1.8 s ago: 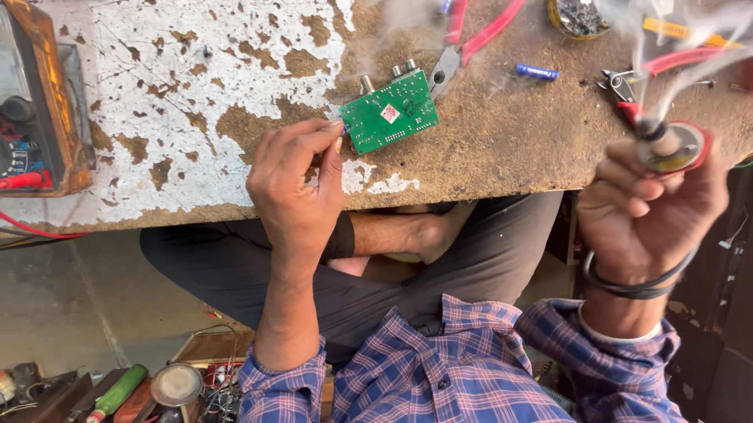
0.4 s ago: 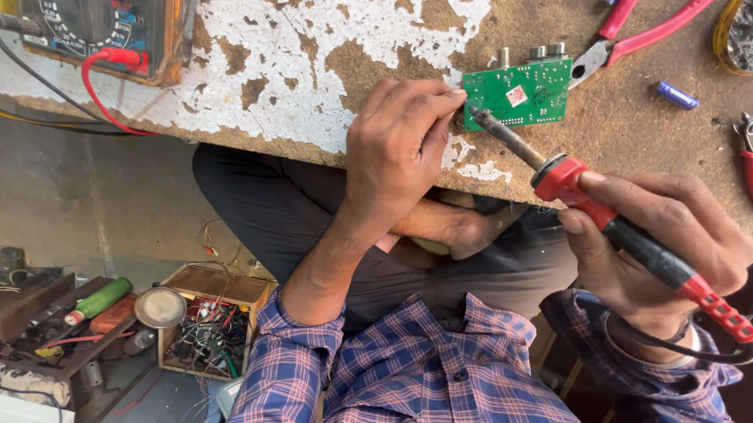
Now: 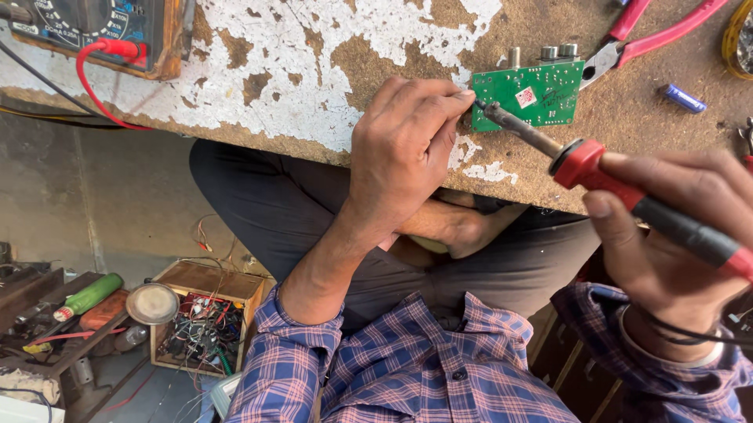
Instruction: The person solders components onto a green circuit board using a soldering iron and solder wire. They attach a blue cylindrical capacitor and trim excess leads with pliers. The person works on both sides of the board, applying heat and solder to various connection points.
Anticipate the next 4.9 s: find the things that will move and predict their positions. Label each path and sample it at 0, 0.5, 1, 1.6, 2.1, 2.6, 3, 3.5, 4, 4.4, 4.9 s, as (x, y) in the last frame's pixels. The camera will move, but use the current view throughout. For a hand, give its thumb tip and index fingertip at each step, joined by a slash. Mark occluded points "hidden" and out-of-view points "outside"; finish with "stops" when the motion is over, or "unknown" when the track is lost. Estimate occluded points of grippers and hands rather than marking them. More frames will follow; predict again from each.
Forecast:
red and black soldering iron: (588, 168) (574, 176) (571, 171) (642, 155) (731, 123) (732, 128) (733, 127) (739, 129) outside outside outside
small blue capacitor: hidden hidden hidden hidden hidden hidden (456, 106) (455, 105) (472, 101) (475, 104) (491, 104)
left hand: (455, 116)/(465, 99) (455, 118)/(463, 103) (453, 118)/(461, 104) (453, 119)/(458, 105) (453, 117)/(457, 105) (456, 114)/(461, 96) (453, 116)/(457, 93) (458, 116)/(454, 86) (469, 115)/(471, 84) (470, 115)/(474, 86) (486, 115)/(493, 87)
right hand: (593, 196)/(619, 170) (576, 206)/(588, 177) (566, 193)/(581, 162) (653, 191)/(671, 159) (732, 161)/outside (747, 149)/outside (740, 159)/outside (748, 158)/outside outside outside outside

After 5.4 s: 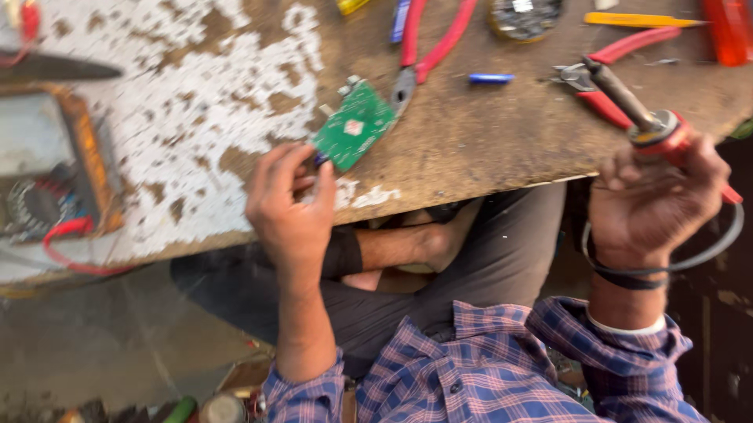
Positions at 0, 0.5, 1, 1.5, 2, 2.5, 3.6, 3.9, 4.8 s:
red and black soldering iron: (665, 136) (592, 144) (519, 141) (487, 132) (482, 135) (479, 136) (444, 174) (600, 31) (622, 56)
left hand: (324, 166)/(310, 151) (313, 164)/(291, 157) (311, 165)/(294, 154) (308, 163)/(296, 149) (308, 164)/(296, 150) (308, 163)/(297, 153) (310, 165)/(295, 155) (315, 161)/(304, 148) (321, 157)/(313, 150)
right hand: (714, 142)/(668, 145) (636, 171)/(592, 158) (545, 148)/(539, 137) (507, 142)/(515, 122) (501, 142)/(507, 122) (498, 145)/(506, 122) (456, 188)/(463, 159) (607, 54)/(603, 32) (613, 77)/(638, 54)

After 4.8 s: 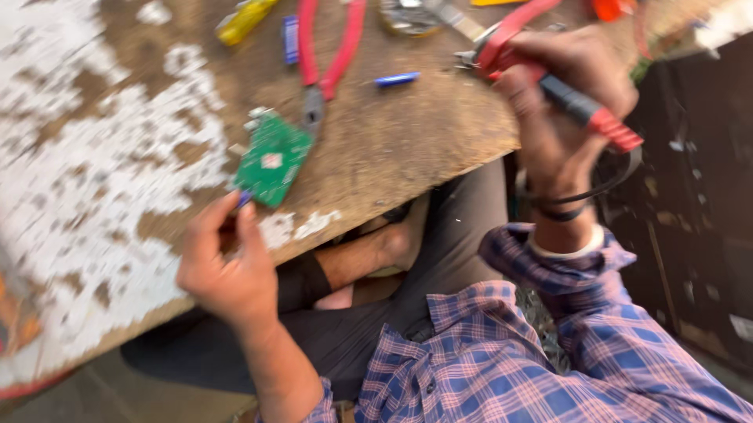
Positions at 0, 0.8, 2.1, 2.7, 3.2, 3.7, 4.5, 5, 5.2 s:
red and black soldering iron: (506, 53) (460, 130) (455, 131) (446, 122) (512, 117) (390, 191) (409, 228) (417, 237) (417, 237)
small red-handled wire cutters: (480, 56) (480, 56) (480, 56) (480, 56) (480, 56) (480, 56) (485, 84) (452, 154) (448, 156)
left hand: (247, 205)/(235, 200) (241, 212)/(222, 205) (224, 231)/(196, 203) (227, 229)/(198, 202) (248, 227)/(221, 212) (420, 228)/(423, 208) (433, 248)/(414, 238) (436, 261)/(421, 244) (435, 262)/(420, 245)
right hand: (503, 74)/(519, 49) (492, 126)/(477, 122) (484, 132)/(469, 131) (472, 116)/(464, 111) (525, 122)/(533, 88) (401, 231)/(415, 204) (477, 112)/(483, 67) (453, 172)/(436, 117) (456, 171)/(433, 121)

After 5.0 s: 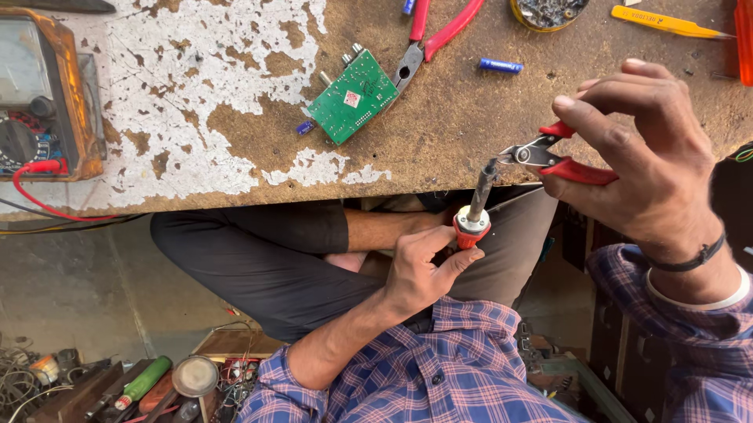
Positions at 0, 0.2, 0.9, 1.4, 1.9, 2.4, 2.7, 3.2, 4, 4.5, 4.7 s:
red and black soldering iron: (471, 228) (470, 228) (464, 223) (465, 223) (465, 226) (469, 232) (471, 233) (471, 233) (513, 229) (680, 58) (617, 41)
small red-handled wire cutters: (549, 155) (545, 156) (549, 165) (554, 157) (546, 165) (554, 173) (554, 166) (551, 175) (587, 87) stops
left hand: (481, 258)/(471, 236) (480, 258)/(470, 237) (472, 250)/(464, 229) (472, 253)/(465, 232) (471, 254)/(467, 233) (472, 263)/(470, 243) (474, 264)/(471, 244) (472, 266)/(473, 247) (499, 271)/(531, 285) (337, 196)/(332, 180) (297, 163)/(270, 132)
right hand: (540, 175)/(556, 108) (544, 175)/(550, 112) (545, 186)/(536, 176) (548, 178)/(551, 112) (550, 185)/(546, 128) (547, 202)/(533, 159) (557, 188)/(553, 127) (553, 194)/(550, 188) (514, 261)/(503, 243) (660, 97)/(681, 81) (601, 71)/(633, 44)

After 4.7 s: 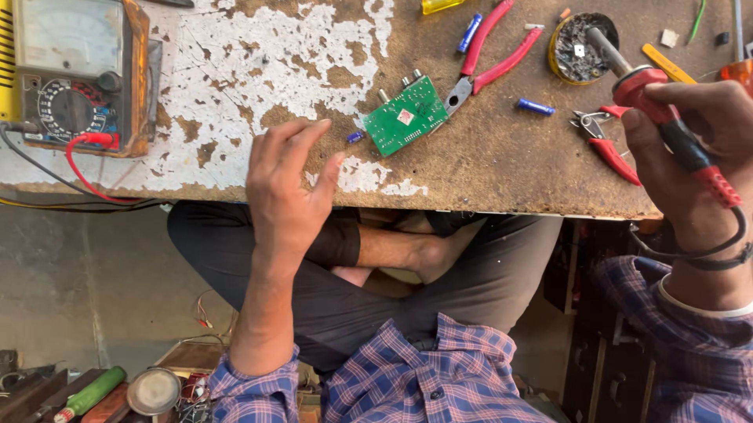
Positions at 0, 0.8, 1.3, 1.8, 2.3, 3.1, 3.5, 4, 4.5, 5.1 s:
red and black soldering iron: (644, 90) (559, 166) (512, 208) (486, 203) (496, 174) (476, 207) (469, 219) stops
small blue capacitor: (355, 136) (347, 133) (373, 114) (369, 139) (369, 141) (376, 145) stops
left hand: (340, 159)/(324, 127) (347, 142)/(338, 130) (372, 123)/(365, 106) (368, 145)/(356, 131) (366, 148)/(358, 140) (374, 154)/(360, 149) stops

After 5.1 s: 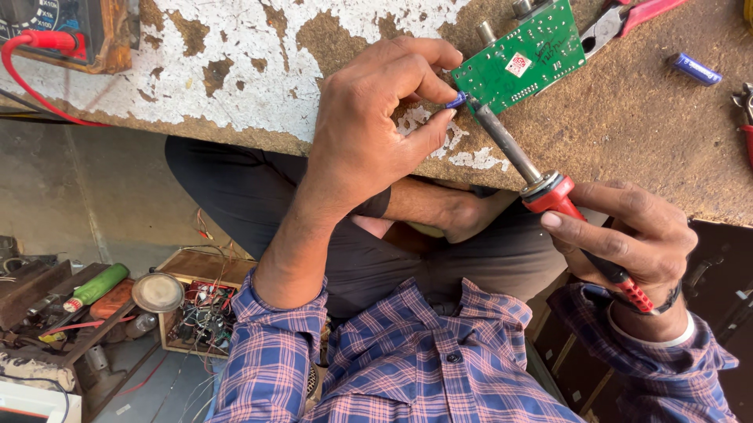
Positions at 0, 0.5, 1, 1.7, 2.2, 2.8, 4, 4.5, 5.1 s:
red and black soldering iron: (551, 197) (555, 190) (555, 191) (627, 159) (577, 182) (579, 179) (573, 174) (585, 167) (554, 197)
right hand: (548, 222)/(550, 221) (555, 218)/(560, 209) (549, 223)/(557, 213) (606, 200)/(635, 181) (573, 218)/(591, 197) (570, 217)/(592, 193) (567, 211)/(584, 192) (582, 209)/(601, 183) (571, 233)/(547, 215)

